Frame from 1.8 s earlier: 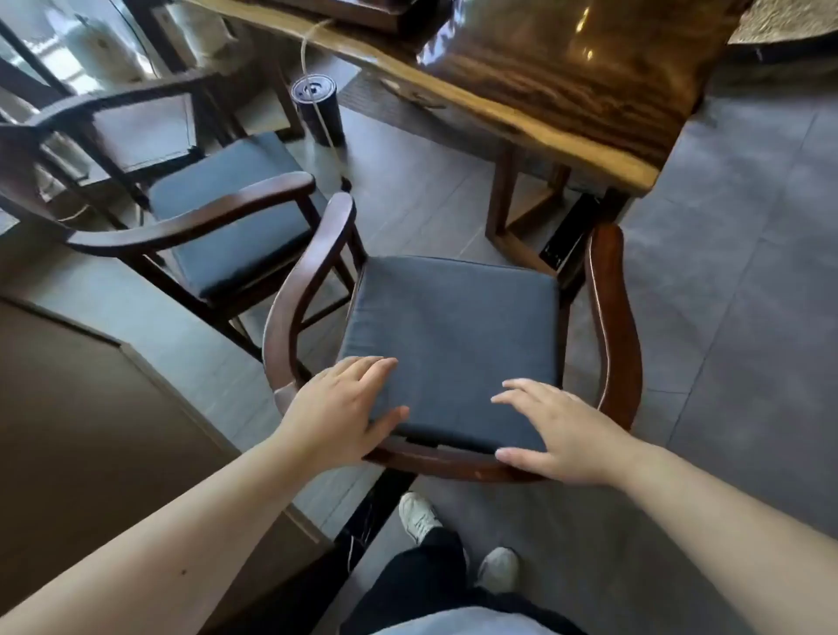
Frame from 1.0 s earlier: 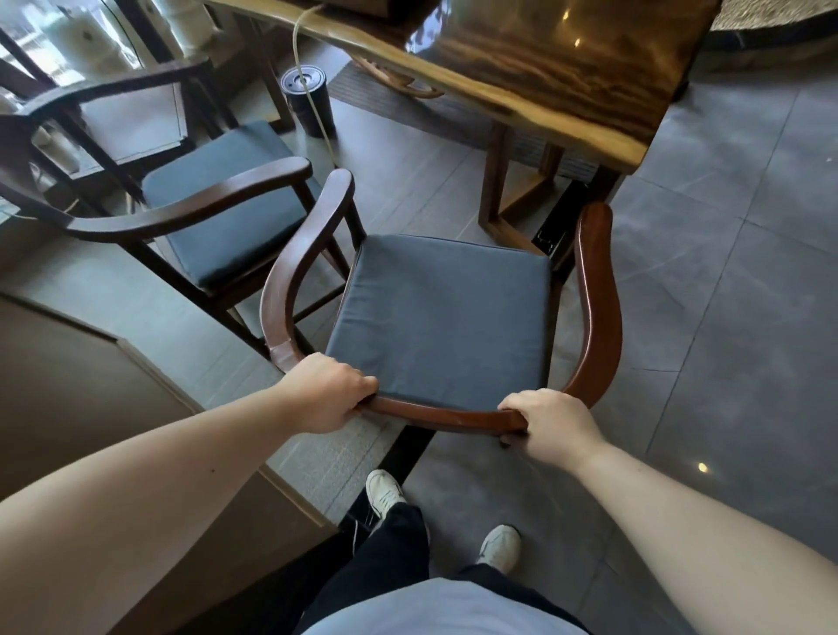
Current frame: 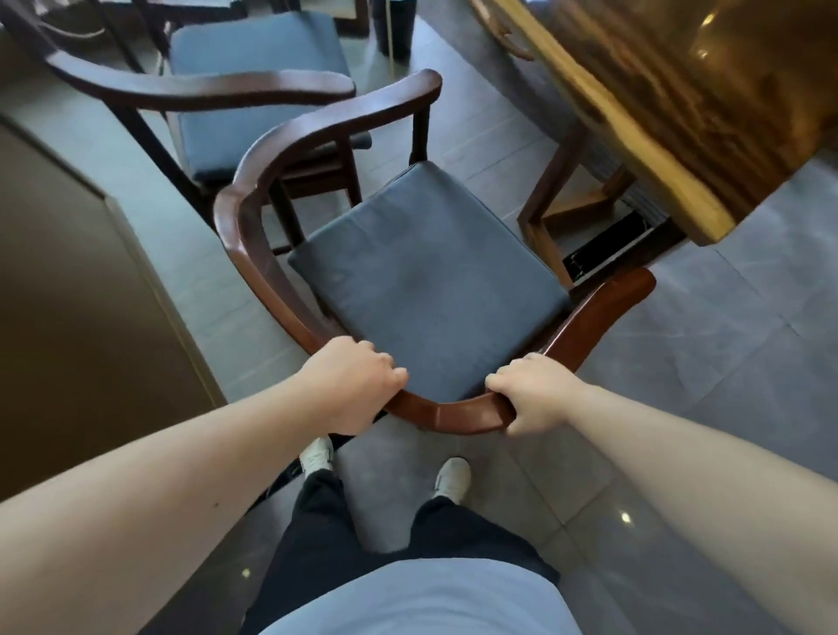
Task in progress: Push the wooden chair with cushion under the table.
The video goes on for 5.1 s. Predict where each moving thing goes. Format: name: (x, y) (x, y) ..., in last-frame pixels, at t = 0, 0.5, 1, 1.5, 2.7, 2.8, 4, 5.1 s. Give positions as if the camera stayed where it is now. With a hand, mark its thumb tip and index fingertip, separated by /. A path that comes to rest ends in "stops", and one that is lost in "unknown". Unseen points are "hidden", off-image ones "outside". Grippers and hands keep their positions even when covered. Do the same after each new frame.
wooden armchair with blue cushion: (429, 279) (474, 281) (492, 275) (438, 224) (443, 200) (440, 200) (452, 223) (463, 219)
left hand: (377, 398)/(385, 387) (430, 404)/(425, 394) (496, 407)/(473, 379) (384, 271)/(380, 259) (301, 173)/(320, 185) (299, 173)/(318, 183) (342, 238)/(349, 228) (355, 205)/(364, 195)
right hand: (502, 431)/(498, 398) (561, 418)/(550, 392) (587, 397)/(556, 372) (459, 333)/(453, 319) (354, 255)/(357, 238) (358, 266)/(362, 234) (470, 354)/(468, 341) (469, 323)/(472, 308)

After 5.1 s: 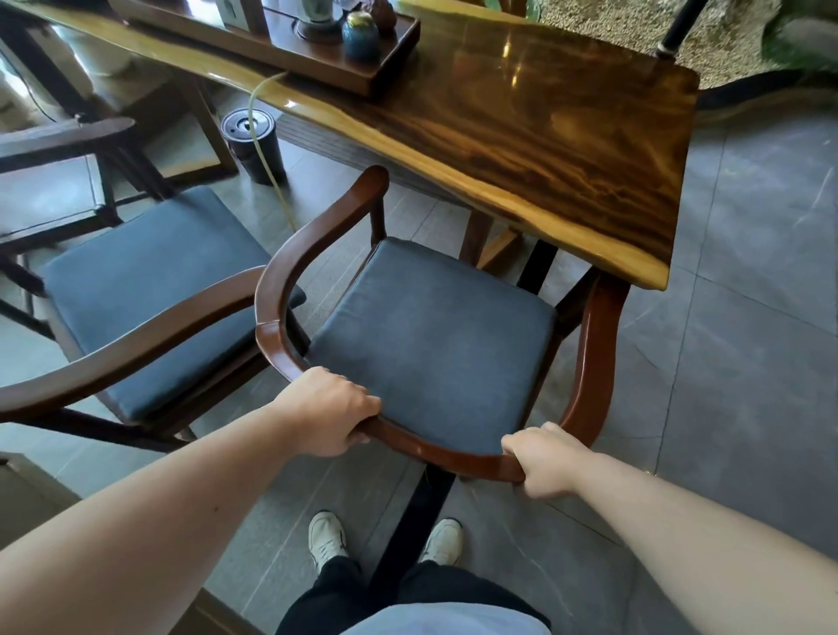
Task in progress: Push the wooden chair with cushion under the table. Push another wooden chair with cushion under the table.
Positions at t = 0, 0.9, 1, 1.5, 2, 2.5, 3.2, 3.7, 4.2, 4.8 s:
wooden armchair with blue cushion: (435, 343) (413, 314) stops
wooden armchair with blue cushion: (168, 299) (168, 299) (168, 299) (168, 299) (175, 287) (193, 273) (215, 262) stops
left hand: (369, 434)/(369, 412) (86, 407)/(73, 369) (49, 402)/(37, 366) outside outside (1, 377)/(5, 359) outside outside outside outside
right hand: (521, 481)/(516, 464) (196, 373)/(184, 324) (174, 369)/(163, 322) (123, 353)/(103, 319) (158, 365)/(131, 346) (198, 317)/(177, 303) (125, 274)/(121, 257) (26, 267)/(40, 241) outside/(41, 244) outside

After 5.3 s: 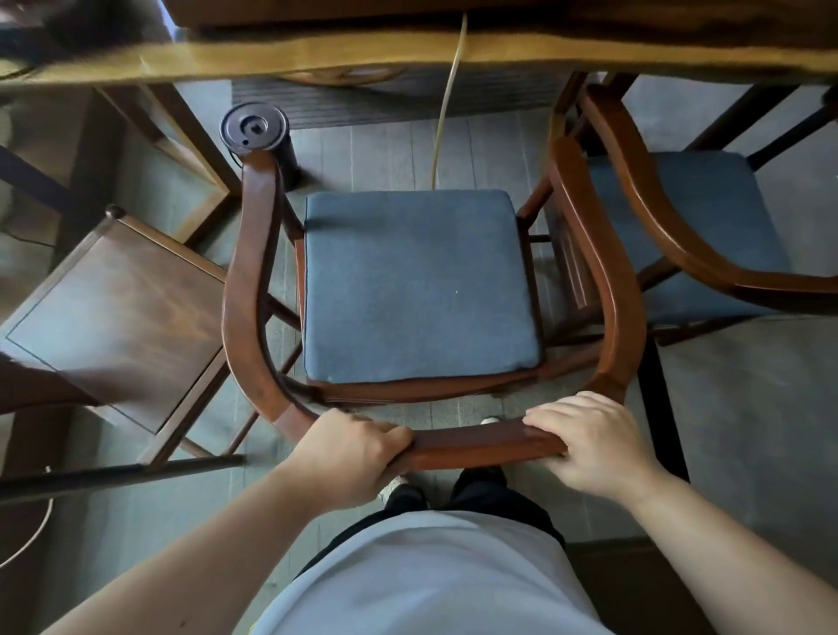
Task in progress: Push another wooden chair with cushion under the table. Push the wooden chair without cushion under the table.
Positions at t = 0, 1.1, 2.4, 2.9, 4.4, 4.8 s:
wooden armchair with blue cushion: (419, 285) (416, 240) (422, 233) stops
left hand: (412, 455)/(393, 448) (419, 352)/(414, 336) (377, 350)/(349, 302) (179, 419)/(134, 377) outside outside
right hand: (532, 450)/(528, 428) (557, 337)/(548, 313) (457, 336)/(421, 259) (280, 347)/(230, 275) outside outside

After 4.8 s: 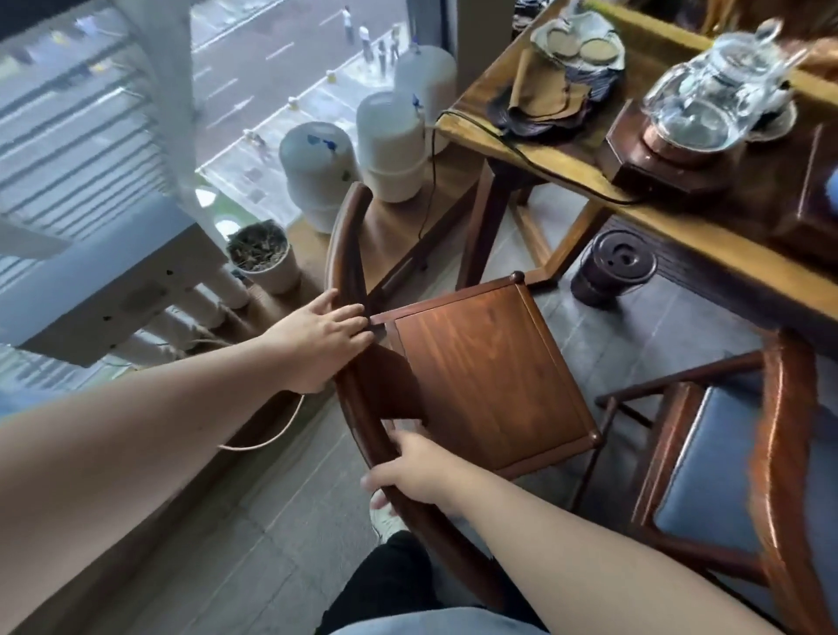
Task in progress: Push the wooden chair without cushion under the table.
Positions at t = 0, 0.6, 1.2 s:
wooden chair without cushion: (482, 373) (509, 381) (539, 387)
left hand: (337, 354)/(373, 328) (408, 407)/(424, 394) (463, 431)/(467, 427)
right hand: (363, 485)/(371, 462) (511, 566)/(511, 560) (585, 552)/(599, 537)

